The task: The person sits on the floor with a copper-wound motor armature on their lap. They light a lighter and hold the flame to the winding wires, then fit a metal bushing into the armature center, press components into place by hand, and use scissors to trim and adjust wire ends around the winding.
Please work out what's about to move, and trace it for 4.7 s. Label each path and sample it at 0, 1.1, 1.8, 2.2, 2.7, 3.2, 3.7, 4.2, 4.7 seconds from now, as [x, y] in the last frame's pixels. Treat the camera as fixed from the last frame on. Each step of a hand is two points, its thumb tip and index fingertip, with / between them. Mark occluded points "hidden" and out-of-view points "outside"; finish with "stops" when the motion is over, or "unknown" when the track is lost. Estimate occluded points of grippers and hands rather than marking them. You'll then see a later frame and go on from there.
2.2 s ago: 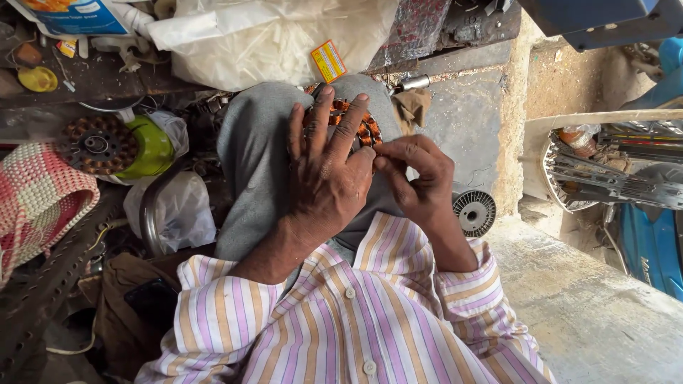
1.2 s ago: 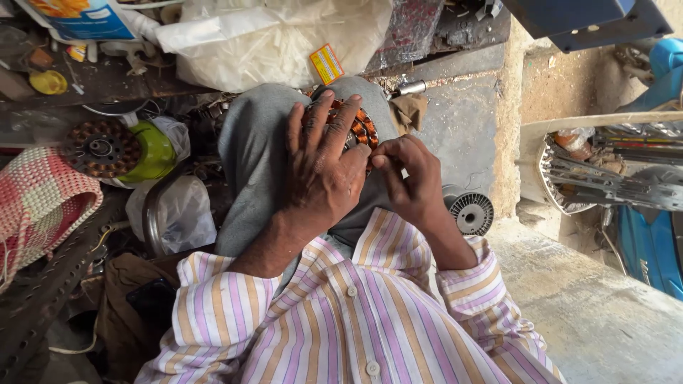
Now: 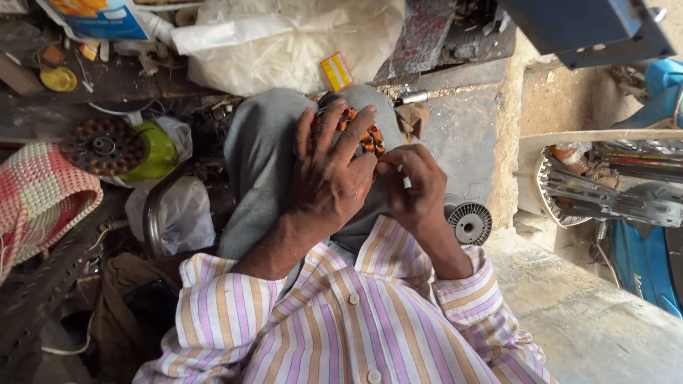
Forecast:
left hand: [370, 165]/[358, 168] [368, 164]/[359, 163] [367, 168]/[356, 168] [366, 167]/[356, 168] [366, 166]/[358, 165] [363, 166]/[357, 165] [365, 165]/[366, 156] stops
right hand: [385, 163]/[384, 159] [388, 170]/[374, 150] [390, 161]/[391, 146] [382, 172]/[380, 158] [381, 172]/[381, 156] [389, 161]/[388, 147] [380, 171]/[378, 152] [364, 167]/[359, 161] [372, 165]/[365, 176]

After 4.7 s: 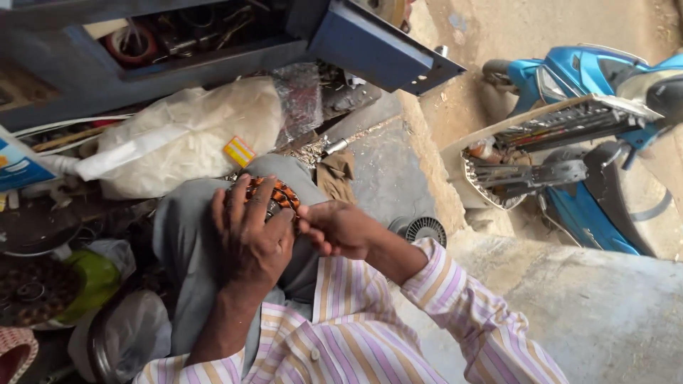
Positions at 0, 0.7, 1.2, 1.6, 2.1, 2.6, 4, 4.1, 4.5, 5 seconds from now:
copper-wound motor armature: [265, 206] [261, 203] [264, 203] [264, 203] [267, 206] [267, 207] [252, 218] [252, 217] [253, 224] [254, 218]
scissors with dark handles: outside outside outside outside outside outside outside outside outside [269, 159]
left hand: [288, 220]/[286, 213] [288, 218]/[284, 215] [289, 221]/[287, 214] [294, 219]/[290, 211] [285, 219]/[279, 211] [287, 218]/[281, 209] [278, 228]/[273, 227] [278, 228]/[272, 227] [275, 229]/[267, 235] [277, 227]/[270, 223]
right hand: [300, 217]/[299, 228] [299, 215]/[295, 216] [300, 209]/[302, 225] [298, 221]/[291, 208] [298, 222]/[296, 211] [310, 225]/[294, 209] [297, 228]/[287, 222] [296, 227]/[289, 224] outside [285, 84]/[269, 45]

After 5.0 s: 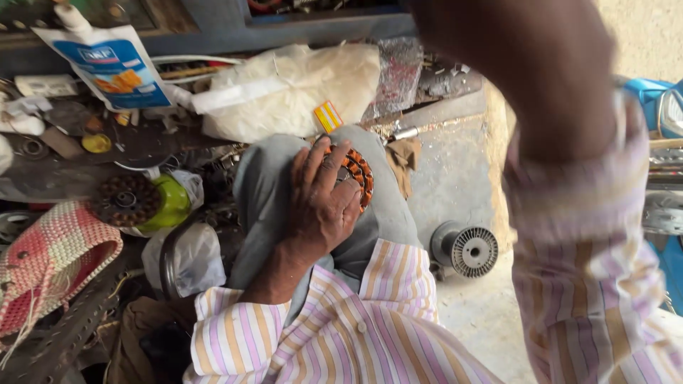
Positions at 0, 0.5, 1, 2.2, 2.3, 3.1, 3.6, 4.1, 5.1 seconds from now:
scissors with dark handles: [382, 127] [396, 251] [392, 245] [338, 278] [343, 291] [359, 280] stops
left hand: [357, 195]/[352, 189] [360, 191]/[356, 186] [359, 194]/[357, 187] outside outside [359, 195]/[352, 191] [359, 195]/[349, 198] [357, 194]/[347, 201] [363, 194]/[353, 196]
right hand: [431, 49]/[433, 2] [415, 284]/[383, 252] [410, 276]/[381, 251] [376, 290]/[364, 279] [378, 290]/[364, 280] [375, 197]/[369, 189] [376, 195]/[373, 188] [381, 192]/[381, 188] [377, 197]/[372, 187]

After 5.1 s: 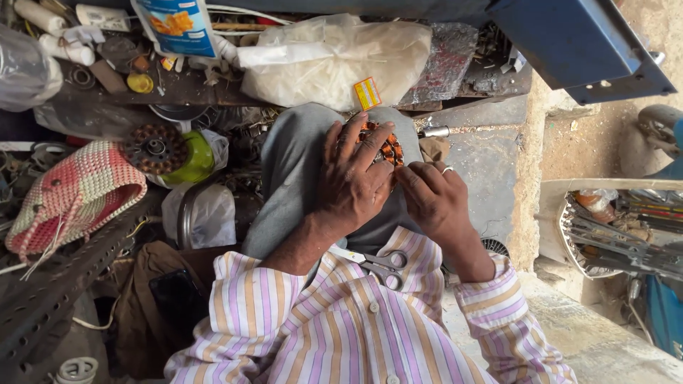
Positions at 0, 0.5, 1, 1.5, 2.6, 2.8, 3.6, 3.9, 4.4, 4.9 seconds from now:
copper-wound motor armature: [366, 153] [367, 153] [366, 154] [366, 155] [358, 164] [363, 164] [362, 166] [367, 181] [353, 147] [346, 159]
left hand: [390, 175]/[379, 176] [389, 176]/[376, 176] [388, 178]/[378, 176] [386, 179]/[374, 179] [344, 159]/[343, 145] [332, 150]/[330, 134] [372, 203]/[404, 124] [391, 222]/[359, 116] [360, 222]/[333, 160] [299, 184]/[270, 147]
right hand: [403, 181]/[400, 168] [403, 175]/[401, 171] [407, 180]/[403, 163] [403, 177]/[403, 169] [391, 171]/[395, 166] [392, 173]/[394, 170] [418, 213]/[423, 193] [412, 188]/[386, 170] [412, 140]/[408, 130] [368, 168]/[370, 152]

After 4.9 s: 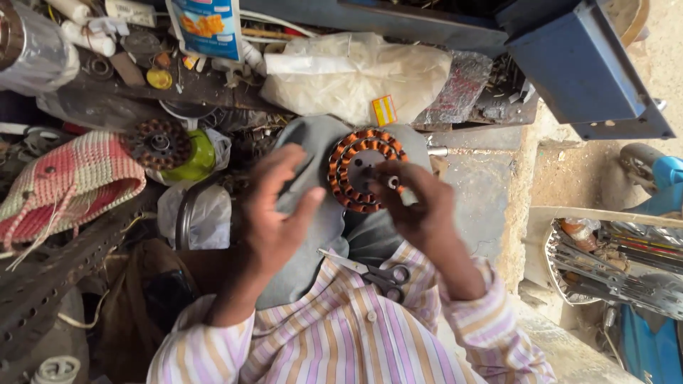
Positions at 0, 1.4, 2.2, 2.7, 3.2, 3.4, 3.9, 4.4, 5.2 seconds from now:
copper-wound motor armature: [367, 170] [379, 159] [369, 163] [358, 174] stops
scissors with dark handles: [372, 273] [372, 273] [372, 273] [373, 278] [359, 270] [357, 270] [365, 269] [365, 269] [375, 272]
left hand: [319, 191]/[296, 152] [372, 195]/[375, 177] [376, 204]/[375, 196] [286, 112]/[286, 99] [333, 46]/[332, 49] [332, 49]/[332, 52] [325, 49]/[320, 42] [390, 78]/[384, 84] [366, 269]/[360, 249]
right hand: [386, 180]/[391, 165] [391, 194]/[397, 181] [382, 184]/[386, 157] [421, 282]/[413, 260] [385, 286]/[373, 262] [382, 285]/[368, 261] [378, 293]/[372, 260] [380, 292]/[371, 261] [372, 277]/[367, 263]

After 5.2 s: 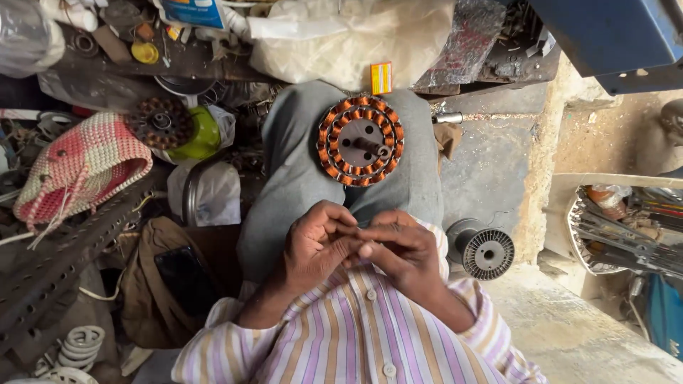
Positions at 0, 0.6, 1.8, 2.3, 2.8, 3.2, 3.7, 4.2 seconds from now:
left hand: [363, 243]/[356, 223] [372, 158]/[376, 129] [389, 169]/[382, 166] [394, 172]/[381, 173] [395, 170]/[386, 167] [395, 167]/[385, 167] [377, 165]/[368, 163] [376, 170]/[376, 162]
right hand: [368, 250]/[363, 237] [361, 174]/[357, 164] [413, 162]/[414, 161] [414, 159]/[414, 152] [410, 161]/[411, 153] [407, 161]/[408, 152] [393, 169]/[399, 160] [397, 171]/[402, 157]

